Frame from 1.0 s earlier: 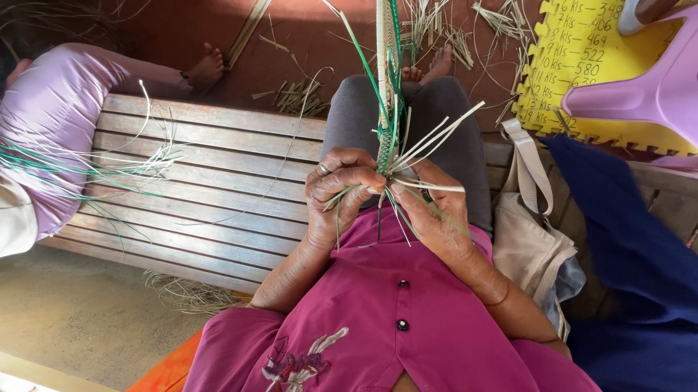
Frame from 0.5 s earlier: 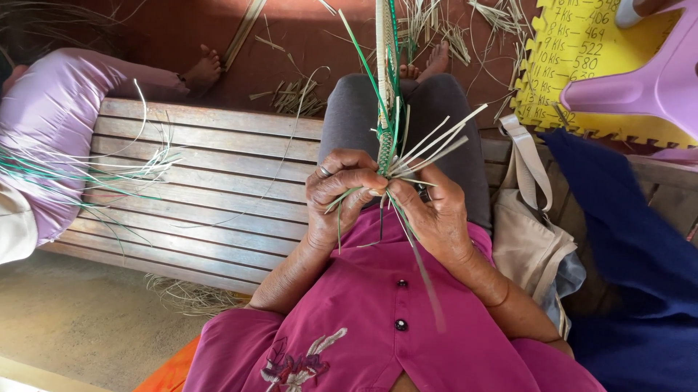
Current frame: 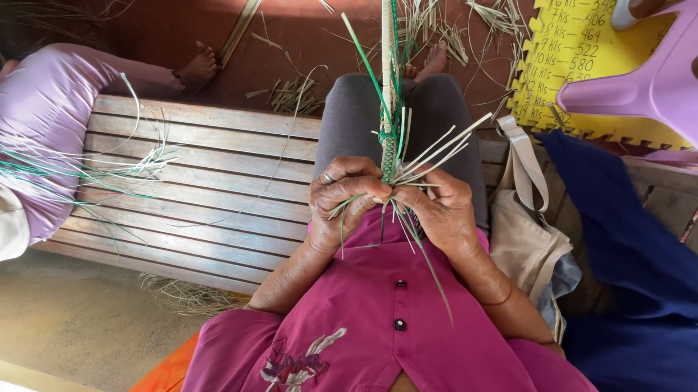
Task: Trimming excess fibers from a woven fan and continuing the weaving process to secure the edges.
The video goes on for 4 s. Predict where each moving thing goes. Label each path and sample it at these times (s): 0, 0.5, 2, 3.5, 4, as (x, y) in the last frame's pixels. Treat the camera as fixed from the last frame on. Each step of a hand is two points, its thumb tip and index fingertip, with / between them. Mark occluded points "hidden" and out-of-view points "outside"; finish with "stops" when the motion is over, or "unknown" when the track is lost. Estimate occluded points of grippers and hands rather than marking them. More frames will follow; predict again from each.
green and cream woven fan: (389, 89) (392, 91) (378, 86) (375, 89) (397, 85)
left hand: (386, 193)/(388, 190) (386, 192)/(390, 192) (379, 190)/(384, 188) (382, 198)/(389, 199) (401, 207)/(410, 198)
right hand: (397, 189)/(397, 175) (406, 187)/(400, 179) (405, 194)/(409, 185) (402, 189)/(408, 189) (425, 195)/(432, 209)

